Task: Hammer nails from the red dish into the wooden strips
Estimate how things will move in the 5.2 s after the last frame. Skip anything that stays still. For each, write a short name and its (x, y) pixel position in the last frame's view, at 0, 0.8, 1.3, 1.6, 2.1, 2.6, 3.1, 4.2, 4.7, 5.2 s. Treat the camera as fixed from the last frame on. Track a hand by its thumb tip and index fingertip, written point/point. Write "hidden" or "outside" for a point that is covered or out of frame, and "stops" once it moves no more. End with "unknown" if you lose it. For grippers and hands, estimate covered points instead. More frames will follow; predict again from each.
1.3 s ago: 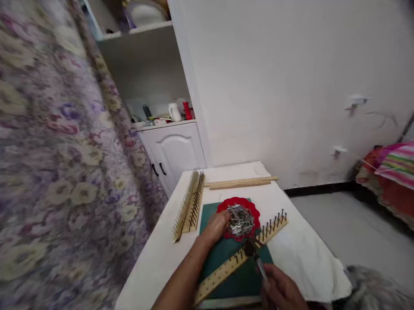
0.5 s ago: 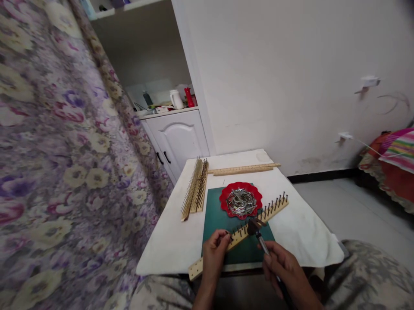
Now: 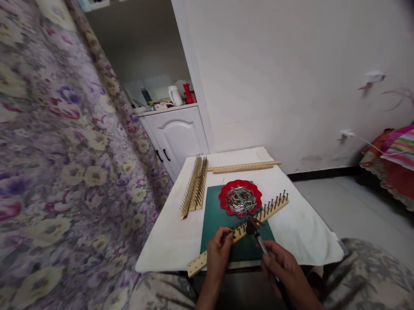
claw hammer with steel shaft: (265, 249) (268, 249) (267, 250) (266, 249) (265, 249) (249, 250) (248, 248) (261, 245) (264, 240) (266, 239)
steel nail: (232, 232) (254, 261) (229, 239) (232, 235) (234, 234) (234, 236) (234, 235) (230, 235) hidden hidden
left hand: (231, 232)/(233, 235) (255, 265)/(252, 260) (228, 240)/(229, 242) (233, 235)/(235, 239) (234, 234)/(237, 238) (233, 236)/(236, 240) (232, 236)/(234, 243) (227, 233)/(231, 235) (226, 193)/(227, 196) (220, 194)/(223, 195)
right hand: (261, 252)/(257, 248) (262, 253)/(260, 246) (261, 252)/(259, 247) (261, 254)/(258, 246) (260, 253)/(256, 245) (244, 253)/(243, 249) (242, 252)/(239, 247) (256, 249)/(253, 243) (263, 248)/(257, 245) (266, 247)/(259, 244)

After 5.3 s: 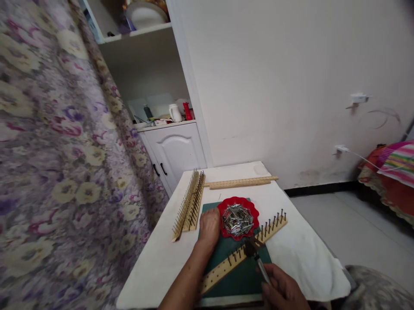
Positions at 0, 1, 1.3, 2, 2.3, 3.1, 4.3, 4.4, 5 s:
claw hammer with steel shaft: (263, 270) (266, 280) (263, 281) (265, 281) (260, 281) (236, 281) (265, 275) stops
steel nail: hidden (247, 302) (254, 300) (225, 261) (226, 259) (225, 264) hidden hidden hidden
left hand: (215, 216)/(218, 217) (245, 307)/(244, 300) (249, 303)/(249, 301) (223, 260)/(226, 264) (224, 259)/(227, 264) (221, 262)/(224, 270) unknown
right hand: (261, 280)/(256, 275) (257, 286)/(257, 273) (255, 289)/(255, 276) (258, 288)/(257, 278) (253, 287)/(252, 278) (229, 286)/(226, 279) (261, 282)/(258, 275) stops

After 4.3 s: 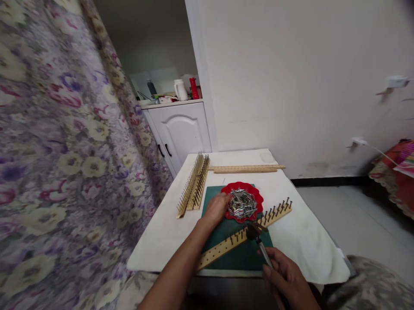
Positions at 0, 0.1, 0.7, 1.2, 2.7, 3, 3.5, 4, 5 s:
claw hammer with steel shaft: (266, 257) (266, 255) (265, 255) (267, 257) (268, 266) (268, 267) (261, 271) (265, 270) (245, 269)
steel nail: hidden hidden hidden (233, 199) (257, 272) (248, 272) (235, 257) (225, 246) (225, 248)
right hand: (262, 263)/(258, 256) (262, 262)/(259, 255) (262, 262)/(257, 256) (263, 263)/(259, 257) (260, 272)/(258, 259) (258, 276)/(258, 260) (255, 282)/(251, 261) (258, 275)/(254, 259) (241, 275)/(237, 266)

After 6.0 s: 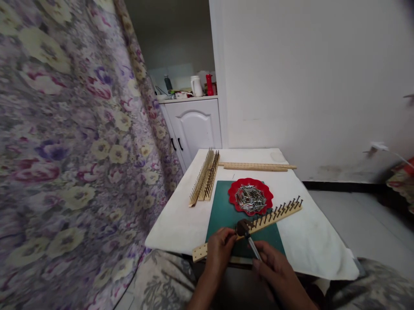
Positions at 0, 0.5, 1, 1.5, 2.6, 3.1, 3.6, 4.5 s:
claw hammer with steel shaft: (256, 252) (278, 249) (281, 245) (280, 245) (272, 252) (272, 251) (266, 251) (244, 244)
steel nail: hidden hidden hidden (240, 204) (250, 249) (230, 230) (232, 229) (230, 232)
left hand: (234, 236)/(238, 238) (241, 205)/(244, 205) (243, 200)/(247, 202) (239, 205)/(240, 206) (247, 248)/(246, 247) (229, 230)/(230, 231) (230, 230)/(232, 232) (228, 233)/(232, 237)
right hand: (252, 258)/(248, 251) (274, 255)/(269, 249) (279, 252)/(274, 247) (275, 249)/(271, 242) (265, 256)/(264, 246) (265, 257)/(263, 246) (260, 255)/(256, 246) (239, 247)/(236, 242)

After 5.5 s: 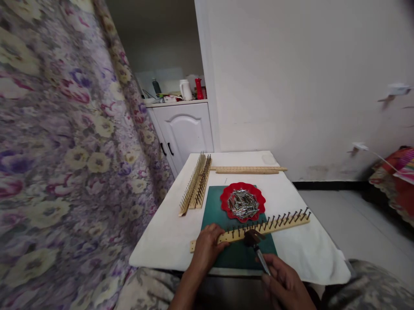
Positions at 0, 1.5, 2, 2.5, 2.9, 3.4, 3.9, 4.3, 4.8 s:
claw hammer with steel shaft: (264, 263) hidden hidden (265, 269) (269, 263) (269, 267) (268, 268) (260, 264) (241, 252)
steel nail: hidden hidden hidden (232, 246) (258, 273) (239, 250) (226, 234) stops
left hand: (227, 244)/(226, 236) (233, 200)/(232, 204) (230, 200)/(233, 202) (231, 245)/(229, 245) (258, 276)/(253, 274) (252, 273)/(255, 276) (226, 234)/(226, 237) (226, 237)/(227, 238) (225, 238)/(227, 241)

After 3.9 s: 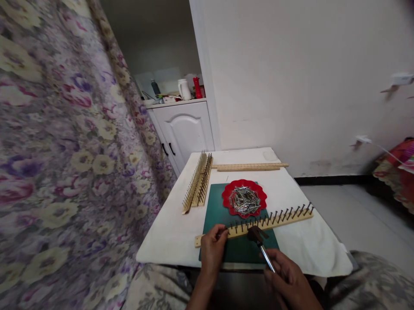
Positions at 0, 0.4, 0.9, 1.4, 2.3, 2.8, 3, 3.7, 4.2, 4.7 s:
claw hammer with steel shaft: (268, 261) (261, 257) (242, 246) (241, 248) (268, 244) (268, 248) (268, 250) (267, 255) (265, 256) (257, 252)
left hand: (227, 230)/(228, 233) (228, 233)/(230, 234) (227, 233)/(229, 237) (225, 234)/(229, 238) (236, 203)/(238, 206) (237, 202)/(237, 206) (236, 201)/(237, 205) (220, 219)/(219, 221) (223, 227)/(223, 228) (225, 229)/(226, 229)
right hand: (262, 266)/(259, 259) (254, 263)/(251, 257) (236, 248)/(231, 242) (235, 251)/(231, 245) (266, 252)/(261, 249) unknown

